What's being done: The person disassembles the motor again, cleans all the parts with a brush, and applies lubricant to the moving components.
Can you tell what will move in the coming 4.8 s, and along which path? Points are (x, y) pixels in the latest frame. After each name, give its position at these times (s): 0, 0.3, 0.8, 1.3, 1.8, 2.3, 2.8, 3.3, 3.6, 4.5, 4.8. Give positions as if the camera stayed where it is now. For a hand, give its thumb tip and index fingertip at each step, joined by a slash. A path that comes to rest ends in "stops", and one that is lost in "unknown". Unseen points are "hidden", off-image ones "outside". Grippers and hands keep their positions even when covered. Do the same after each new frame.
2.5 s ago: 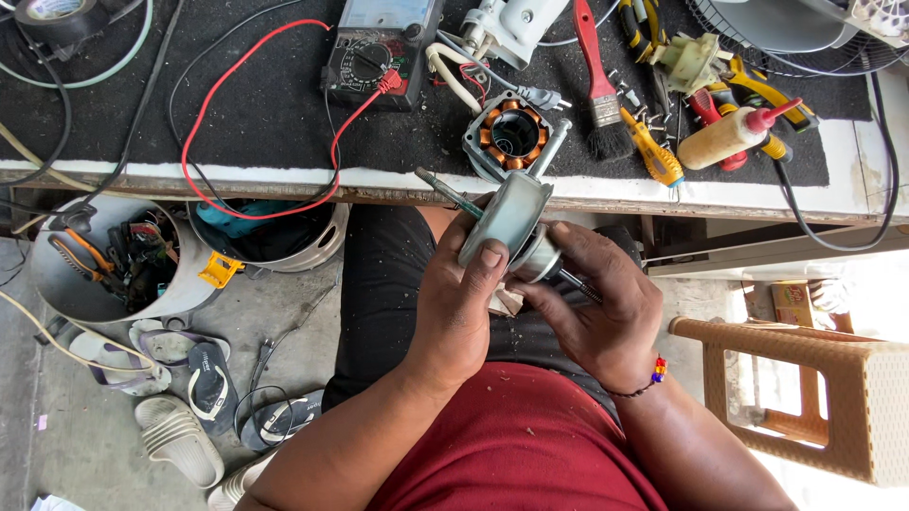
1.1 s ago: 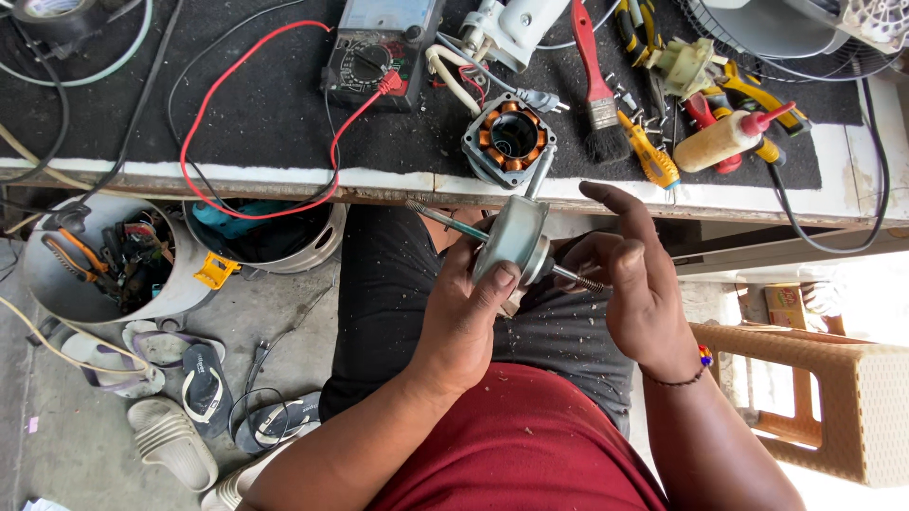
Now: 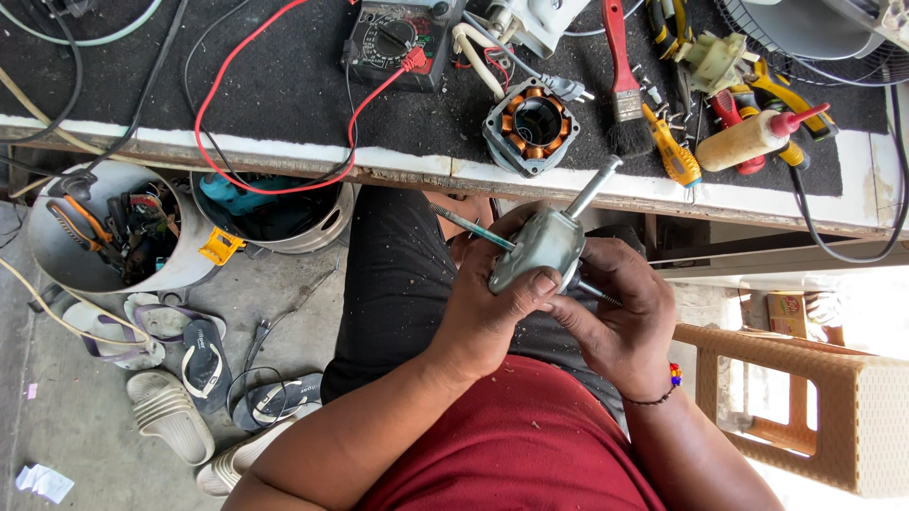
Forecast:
metal motor end cover with rotor shaft: (541, 251) (533, 251) (537, 249) (549, 255) (553, 251) (549, 249) (547, 253) (556, 265) (554, 268) (530, 261) (532, 268)
oil bottle with red nozzle: (743, 141) (743, 141) (743, 141) (743, 141) (743, 141) (743, 141) (743, 141) (743, 141) (743, 141) (745, 141) (767, 161)
left hand: (568, 282)/(546, 207) (545, 267)/(525, 210) (552, 267)/(524, 206) (569, 282)/(536, 206) (576, 284)/(543, 205) (573, 284)/(540, 200) (577, 297)/(543, 204) (587, 319)/(562, 212) (581, 325)/(555, 214) (563, 307)/(523, 222) (570, 322)/(529, 223)
right hand: (539, 299)/(569, 252) (540, 282)/(558, 252) (619, 245)/(583, 224) (582, 259)/(570, 249) (550, 288)/(588, 260) (554, 290)/(579, 254) (559, 296)/(578, 255) (581, 296)/(569, 270) (584, 301)/(548, 260) (732, 149)/(768, 129) (729, 172)/(795, 150)

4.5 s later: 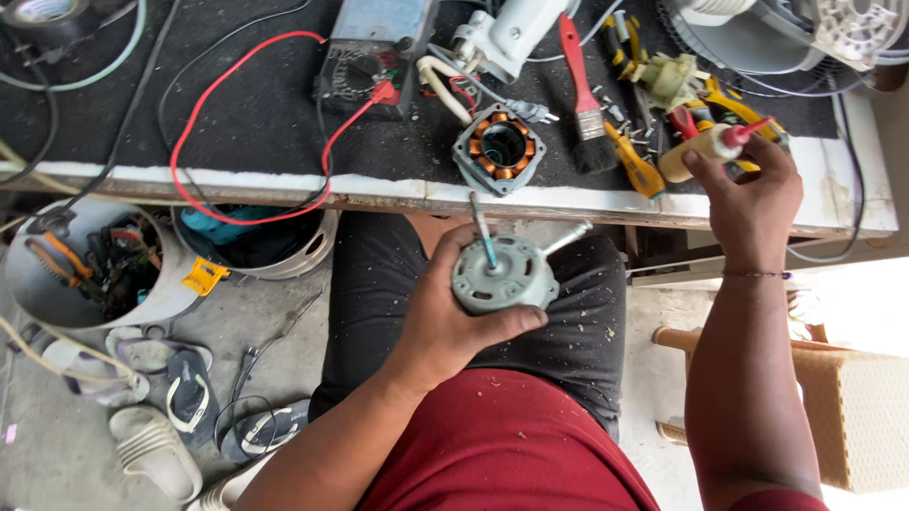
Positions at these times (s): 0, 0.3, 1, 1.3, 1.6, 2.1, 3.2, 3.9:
metal motor end cover with rotor shaft: (503, 275) (505, 282) (517, 291) (515, 292) (518, 294) (505, 285) (520, 277) (524, 280)
oil bottle with red nozzle: (703, 150) (716, 170) (607, 260) (599, 256) (603, 256) (763, 158) (690, 144) (690, 144)
left hand: (536, 318)/(495, 238) (544, 333)/(499, 238) (557, 349)/(504, 247) (556, 346)/(509, 251) (558, 347)/(513, 255) (552, 337)/(489, 235) (556, 326)/(505, 237) (556, 325)/(524, 252)
right hand: (694, 158)/(726, 138) (689, 181)/(747, 158) (601, 260)/(600, 264) (587, 269)/(597, 266) (592, 274)/(599, 266) (775, 159)/(792, 125) (539, 334)/(544, 269) (519, 327)/(568, 295)

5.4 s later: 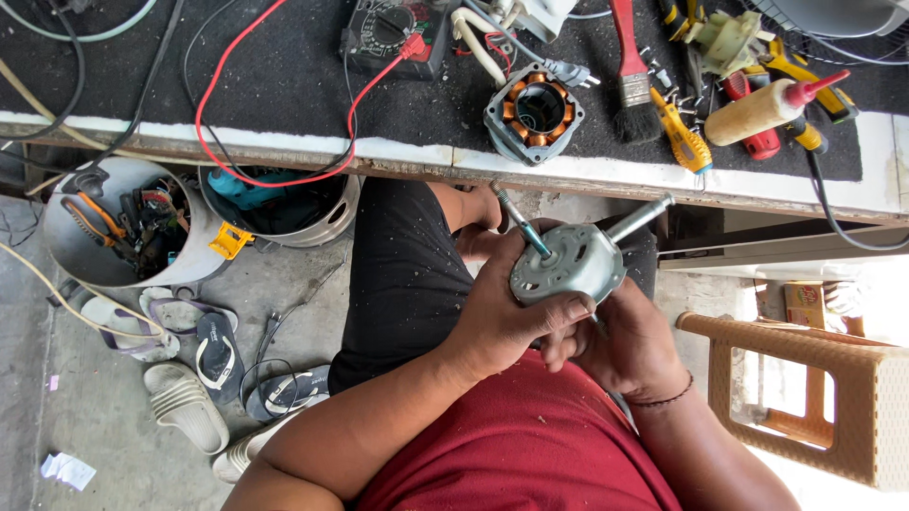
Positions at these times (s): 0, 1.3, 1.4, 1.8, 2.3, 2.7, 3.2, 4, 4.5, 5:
metal motor end cover with rotor shaft: (567, 265) (565, 268) (562, 268) (502, 223) (455, 207) (490, 226) (516, 248) (528, 259) stops
oil bottle with red nozzle: (754, 112) (754, 112) (754, 112) (754, 112) (754, 116) (822, 137) (673, 196) (650, 193) (651, 191) (670, 188)
left hand: (585, 307)/(566, 235) (587, 313)/(565, 230) (580, 302)/(558, 228) (479, 229)/(509, 192) (394, 198)/(483, 172) (430, 205)/(534, 209) (473, 213)/(560, 230) (485, 208)/(583, 245) stops
right hand: (591, 288)/(556, 282) (571, 308)/(591, 272) (555, 315)/(604, 271) (708, 202)/(674, 219) (747, 115)/(790, 103) (832, 159)/(861, 108) (612, 205)/(645, 183) (607, 221)/(598, 216) (622, 228)/(601, 224) (621, 218)/(641, 210)

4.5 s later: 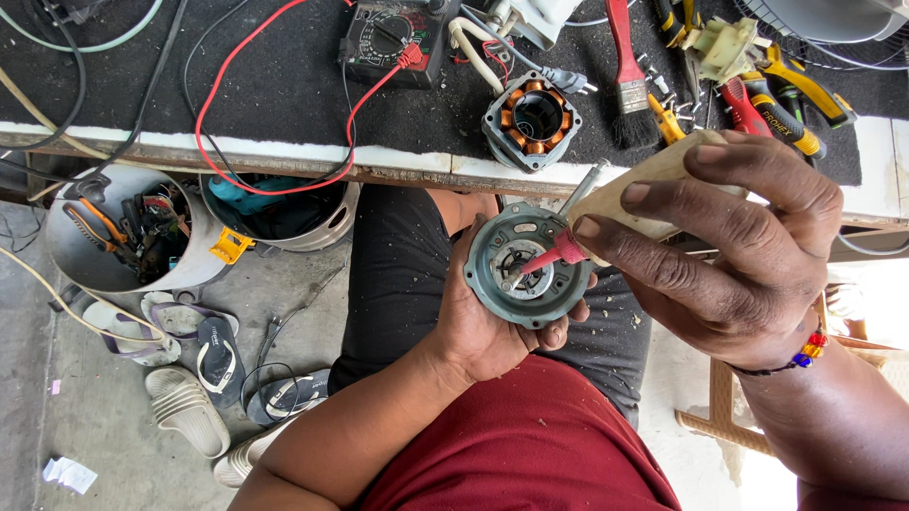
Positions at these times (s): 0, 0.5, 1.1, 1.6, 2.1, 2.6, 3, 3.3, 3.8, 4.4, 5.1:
metal motor end cover with rotor shaft: (525, 264) (524, 263) (508, 258) (509, 257) (517, 250) (511, 256) (515, 256) (521, 257) (557, 278) (569, 262) (657, 272)
oil bottle with red nozzle: (642, 202) (662, 197) (870, 90) (758, 122) (762, 124) (796, 118) (824, 144) (822, 146) (834, 144) stops
left hand: (480, 213)/(579, 251) (479, 212)/(574, 249) (465, 218)/(556, 240) (467, 218)/(550, 232) (471, 214)/(561, 232) (462, 216)/(552, 230) (466, 218)/(546, 217) (472, 215)/(570, 248) (496, 235)/(604, 272) (496, 245)/(585, 233) (585, 281)/(630, 297)
right hand: (616, 236)/(595, 232) (615, 225)/(635, 218) (878, 88)/outside (743, 133)/(778, 102) (788, 147)/(854, 102) (773, 127)/(812, 106) (790, 145)/(829, 139) (789, 159)/(822, 150) (655, 351)/(653, 220) (564, 347)/(618, 223) (618, 340)/(661, 223)

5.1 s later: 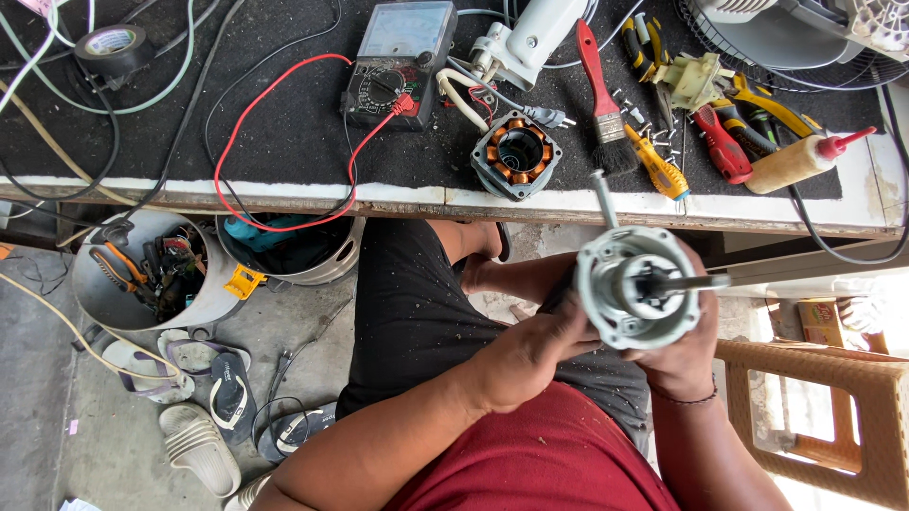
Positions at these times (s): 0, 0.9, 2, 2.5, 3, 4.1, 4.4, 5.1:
metal motor end cover with rotor shaft: (638, 287) (685, 276) (669, 273) (659, 271) (623, 213) (582, 133) (570, 129) (562, 142)
motor stator with copper coils: (516, 155) (521, 161) (504, 158) (509, 162) (522, 145) (535, 131) (531, 129) (511, 143)
left hand: (569, 297)/(616, 312) (520, 171)/(478, 152) (501, 188)/(463, 144) (498, 191)/(469, 131) (516, 178)/(491, 134) (548, 170)/(508, 134) (539, 166)/(510, 135) (513, 171)/(502, 142)
right hand: (605, 352)/(639, 242) (659, 347)/(676, 243) (675, 334)/(675, 237) (665, 324)/(669, 239) (598, 265)/(648, 178) (579, 195)/(620, 100) (548, 168)/(600, 122) (600, 197)/(611, 25)

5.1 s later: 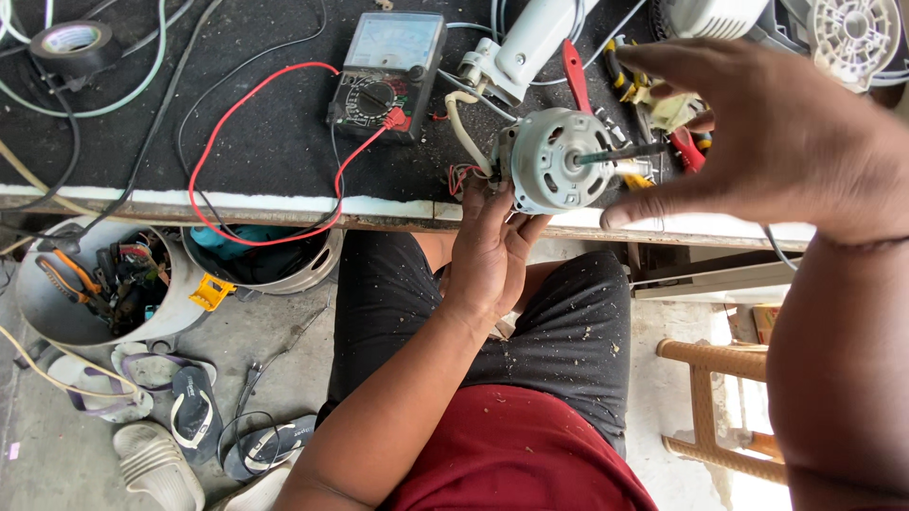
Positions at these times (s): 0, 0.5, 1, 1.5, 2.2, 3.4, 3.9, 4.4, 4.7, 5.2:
metal motor end cover with rotor shaft: (560, 160) (560, 177) (560, 197) (554, 209) (551, 214) (553, 216) (554, 227) stops
motor stator with copper coils: (508, 159) (509, 172) (514, 192) (514, 190) (512, 195) (517, 194) (518, 201) (525, 199) stops
left hand: (511, 188)/(498, 157) (506, 194)/(501, 168) (494, 196)/(514, 178) (484, 197)/(527, 175) (483, 202)/(524, 185) (488, 206)/(519, 189) (523, 219)/(521, 190) (511, 216)/(514, 191) (511, 215)/(516, 192) (504, 209)/(516, 194)
right hand: (606, 221)/(618, 51) (561, 242)/(572, 124) (546, 260)/(570, 148) (538, 275)/(557, 163) (537, 279)/(555, 167) (536, 277)/(561, 168) (530, 279)/(578, 181) (523, 284)/(577, 186) stops

